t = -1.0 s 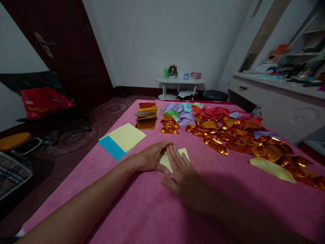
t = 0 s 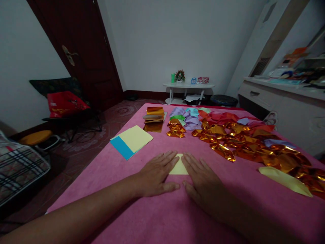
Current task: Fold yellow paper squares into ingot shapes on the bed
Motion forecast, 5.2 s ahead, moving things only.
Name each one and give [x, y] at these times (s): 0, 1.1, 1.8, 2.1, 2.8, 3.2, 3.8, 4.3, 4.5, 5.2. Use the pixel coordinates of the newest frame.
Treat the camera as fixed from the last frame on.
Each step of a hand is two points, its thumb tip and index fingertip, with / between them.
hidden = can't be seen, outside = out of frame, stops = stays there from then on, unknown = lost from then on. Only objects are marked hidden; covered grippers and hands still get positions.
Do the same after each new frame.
yellow paper square: [179, 165] [183, 151] [183, 144] [183, 145] [183, 145] [183, 145] [183, 151] [184, 153] [183, 150] [186, 160]
left hand: [179, 189]/[181, 158] [172, 147]/[174, 144] [176, 150]/[175, 138] [174, 146]/[175, 140] [169, 140]/[175, 145] [169, 141]/[174, 141] [173, 146]/[170, 155] [177, 152]/[179, 154] [174, 149]/[178, 151] [174, 151]/[174, 137]
right hand: [189, 180]/[183, 159] [198, 148]/[193, 146] [199, 149]/[193, 143] [198, 149]/[192, 144] [194, 149]/[192, 156] [194, 149]/[192, 157] [199, 146]/[200, 158] [200, 147]/[197, 155] [197, 150]/[193, 148] [195, 149]/[195, 151]

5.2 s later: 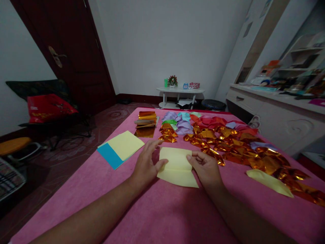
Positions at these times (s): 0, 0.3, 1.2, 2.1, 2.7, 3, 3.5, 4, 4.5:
yellow paper square: [177, 167] [180, 166] [171, 158] [174, 162] [174, 162] [174, 163] [173, 150] [175, 150] [176, 159]
left hand: [166, 158]/[165, 143] [165, 167]/[176, 167] [164, 165]/[171, 158] [166, 183]/[174, 179] [163, 166]/[161, 167] [165, 170]/[165, 166] [165, 159]/[163, 160] stops
right hand: [186, 155]/[187, 157] [190, 152]/[193, 148] [188, 168]/[178, 156] [185, 184]/[177, 184] [186, 172]/[192, 181] [187, 173]/[190, 179] [183, 163]/[183, 163] [187, 159]/[186, 166] [187, 160]/[191, 166]

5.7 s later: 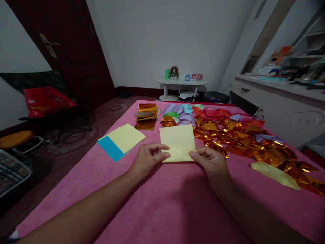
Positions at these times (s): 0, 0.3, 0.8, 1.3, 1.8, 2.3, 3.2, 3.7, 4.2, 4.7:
yellow paper square: [178, 144] [177, 145] [177, 144] [178, 144] [178, 145] [175, 152] [174, 150] [180, 145] [175, 139] [183, 141]
left hand: [171, 155]/[169, 150] [172, 156]/[167, 156] [170, 154]/[167, 157] [170, 153]/[167, 157] [170, 154]/[167, 157] [166, 158]/[165, 157] [178, 164]/[180, 159] [172, 158]/[164, 137] [173, 149]/[173, 144] [180, 153]/[180, 148]
right hand: [190, 153]/[191, 155] [190, 152]/[191, 154] [190, 153]/[190, 155] [190, 152]/[192, 156] [189, 152]/[196, 158] [185, 159]/[192, 157] [185, 158]/[189, 154] [190, 153]/[199, 152] [192, 148]/[195, 141] [186, 150]/[187, 160]

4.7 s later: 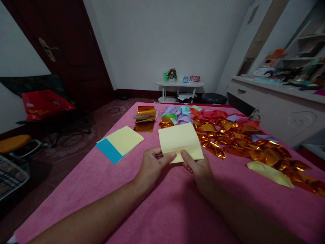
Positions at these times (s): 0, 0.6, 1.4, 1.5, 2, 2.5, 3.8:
yellow paper square: [180, 142] [175, 139] [177, 142] [161, 142] [172, 203] [173, 182] [176, 165]
left hand: [177, 154]/[177, 149] [161, 142]/[161, 148] [158, 139]/[159, 148] [156, 136]/[156, 145] [177, 165]/[170, 171] [171, 158]/[169, 161] [165, 153]/[165, 150]
right hand: [183, 151]/[184, 161] [186, 151]/[185, 165] [171, 169]/[171, 181] [171, 171]/[172, 182] [170, 170]/[179, 176] [179, 154]/[181, 150] [186, 151]/[184, 147]

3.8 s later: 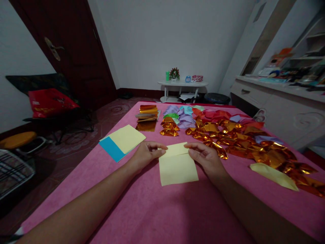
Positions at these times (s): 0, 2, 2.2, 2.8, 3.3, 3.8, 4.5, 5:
yellow paper square: [178, 164] [182, 171] [177, 165] [174, 159] [176, 159] stops
left hand: [167, 152]/[167, 150] [166, 144]/[169, 133] [170, 145]/[164, 130] [166, 145]/[167, 142] [171, 152]/[172, 144] [174, 155]/[172, 148] [172, 154]/[170, 148] [172, 152]/[171, 150]

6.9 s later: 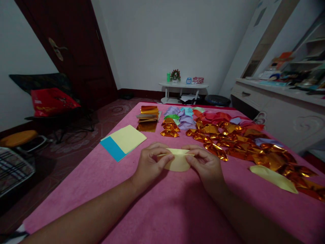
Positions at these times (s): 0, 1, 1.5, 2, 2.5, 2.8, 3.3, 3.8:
yellow paper square: [178, 160] [181, 161] [180, 162] [177, 164] [179, 159] [181, 163] [185, 161] [186, 163]
left hand: [173, 156]/[173, 157] [176, 161]/[179, 161] [177, 158]/[180, 159] [175, 154]/[176, 158] [176, 155]/[178, 157] [176, 156]/[177, 159] [173, 154]/[173, 158] [173, 154]/[170, 157]
right hand: [187, 156]/[187, 158] [185, 158]/[188, 158] [187, 155]/[189, 155] [187, 153]/[185, 153] [187, 152]/[187, 153] [190, 151]/[191, 153] [197, 146]/[198, 149] [196, 146]/[198, 148]

